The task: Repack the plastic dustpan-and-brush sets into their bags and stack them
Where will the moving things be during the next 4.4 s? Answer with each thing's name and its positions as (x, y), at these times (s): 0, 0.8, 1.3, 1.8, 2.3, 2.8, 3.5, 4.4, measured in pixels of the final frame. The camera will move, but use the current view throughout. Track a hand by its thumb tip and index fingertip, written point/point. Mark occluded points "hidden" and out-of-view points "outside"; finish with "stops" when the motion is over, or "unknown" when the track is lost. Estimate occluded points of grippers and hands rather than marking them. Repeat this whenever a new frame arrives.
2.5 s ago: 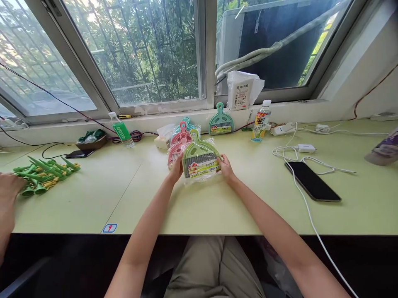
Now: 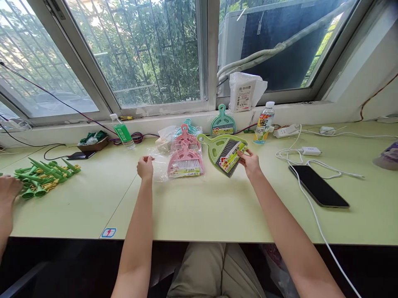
light green dustpan: (224, 151) (217, 160) (226, 167) (224, 167) (232, 172) (231, 174) (229, 178) (242, 178)
light green hand brush: (225, 152) (217, 161) (226, 169) (222, 172) (229, 174) (253, 161) (266, 172) (240, 178)
yellow-green paper label strip: (233, 156) (256, 155) (268, 154) stops
left hand: (150, 157)/(152, 158) (208, 155)/(203, 151) (214, 161)/(214, 158) (214, 161)/(215, 159) (219, 160)/(223, 159) unknown

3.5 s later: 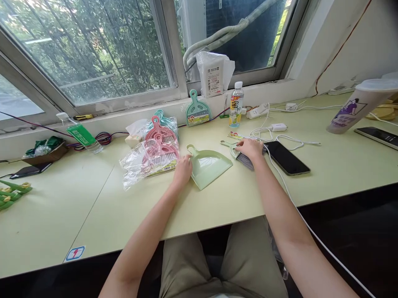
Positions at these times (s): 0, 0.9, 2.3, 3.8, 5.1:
light green dustpan: (208, 166) (219, 164) (213, 157) (202, 155) (192, 149)
light green hand brush: (241, 154) (218, 164) (211, 160) (203, 157) (192, 150)
yellow-green paper label strip: (240, 137) (240, 137) (240, 137) (236, 142) (201, 155)
left hand: (189, 162)/(193, 157) (204, 166)/(209, 165) (196, 156)/(193, 144) (198, 158)/(195, 154) (194, 158)/(187, 150)
right hand: (236, 148)/(237, 146) (213, 154)/(213, 152) (206, 153)/(208, 144) (230, 146)/(226, 140) (206, 147)/(205, 138)

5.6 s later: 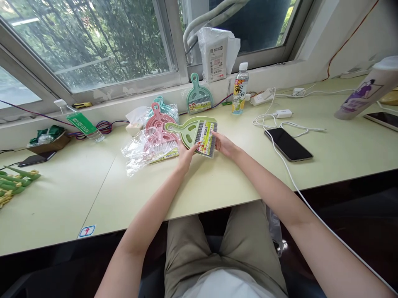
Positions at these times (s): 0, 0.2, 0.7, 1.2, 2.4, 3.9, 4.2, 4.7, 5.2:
light green dustpan: (197, 134) (196, 133) (201, 126) (198, 133) (197, 129) (199, 127) stops
light green hand brush: (197, 135) (197, 134) (202, 128) (199, 134) (198, 131) (200, 128) stops
clear plastic bag: (143, 151) (143, 151) (143, 151) (137, 153) (179, 114) (185, 118) (185, 118) (187, 118) (190, 120)
yellow-green paper label strip: (206, 138) (206, 138) (210, 130) (206, 136) stops

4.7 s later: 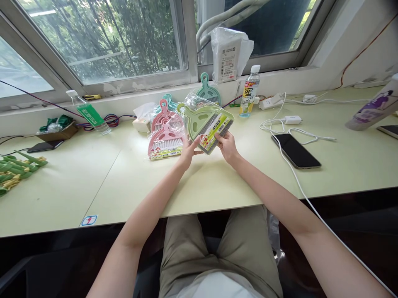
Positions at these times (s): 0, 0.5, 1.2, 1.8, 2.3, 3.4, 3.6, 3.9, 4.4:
clear plastic bag: (196, 116) (198, 118) (196, 120) (204, 123) (200, 121) (200, 122) stops
yellow-green paper label strip: (214, 132) (214, 133) (211, 135) (213, 141) (211, 136) stops
left hand: (203, 138)/(197, 130) (207, 142)/(205, 137) (206, 143)/(202, 136) (207, 146)/(204, 137) (203, 143)/(200, 136) stops
right hand: (214, 133)/(216, 131) (213, 134)/(216, 133) (213, 132)/(214, 133) (224, 125)/(224, 130) (214, 132)/(217, 128) (213, 137)/(217, 131) (214, 137)/(217, 131) (213, 136)/(216, 131) (211, 138)/(215, 129)

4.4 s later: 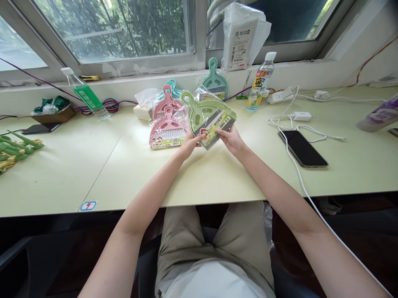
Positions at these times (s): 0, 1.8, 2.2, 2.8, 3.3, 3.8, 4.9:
light green dustpan: (210, 119) (197, 128) (193, 131) (210, 115) stops
light green hand brush: (211, 121) (197, 130) (194, 132) (210, 117) stops
clear plastic bag: (206, 113) (187, 124) (188, 126) (208, 112) stops
yellow-green paper label strip: (215, 128) (206, 135) (203, 138) (215, 126) stops
left hand: (208, 135)/(206, 127) (167, 115)/(188, 117) (183, 120)/(202, 126) (210, 134)/(205, 119) (208, 133)/(202, 120) (208, 135)/(202, 123) (206, 134)/(203, 127)
right hand: (216, 129)/(221, 120) (208, 140)/(211, 127) (205, 142)/(208, 129) (215, 129)/(222, 122) (213, 132)/(220, 122) (213, 131)/(219, 124) (213, 130)/(216, 125)

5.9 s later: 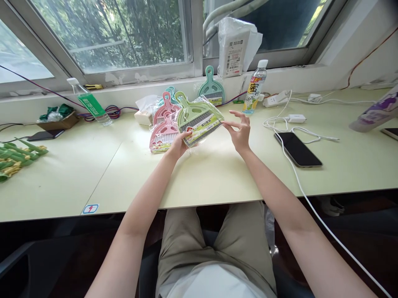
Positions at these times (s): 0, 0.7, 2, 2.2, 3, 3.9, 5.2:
light green dustpan: (198, 119) (203, 123) (205, 130) (205, 129) (206, 125) (213, 119) (207, 119)
light green hand brush: (199, 121) (204, 124) (205, 132) (206, 130) (206, 127) (213, 121) (208, 121)
clear plastic bag: (200, 120) (204, 124) (205, 132) (206, 130) (206, 127) (213, 121) (208, 121)
yellow-green paper label strip: (203, 130) (208, 133) (209, 139) (209, 138) (210, 136) (215, 130) (209, 130)
left hand: (192, 133)/(192, 131) (203, 144)/(200, 131) (209, 147)/(203, 137) (206, 149)/(200, 134) (207, 145)/(201, 129) (210, 136)/(202, 120) (196, 134)/(193, 126)
right hand: (224, 123)/(222, 121) (225, 122)/(222, 122) (223, 128)/(222, 125) (222, 131)/(223, 124) (224, 128)/(221, 124) (229, 126)/(230, 121) (224, 126)/(225, 122)

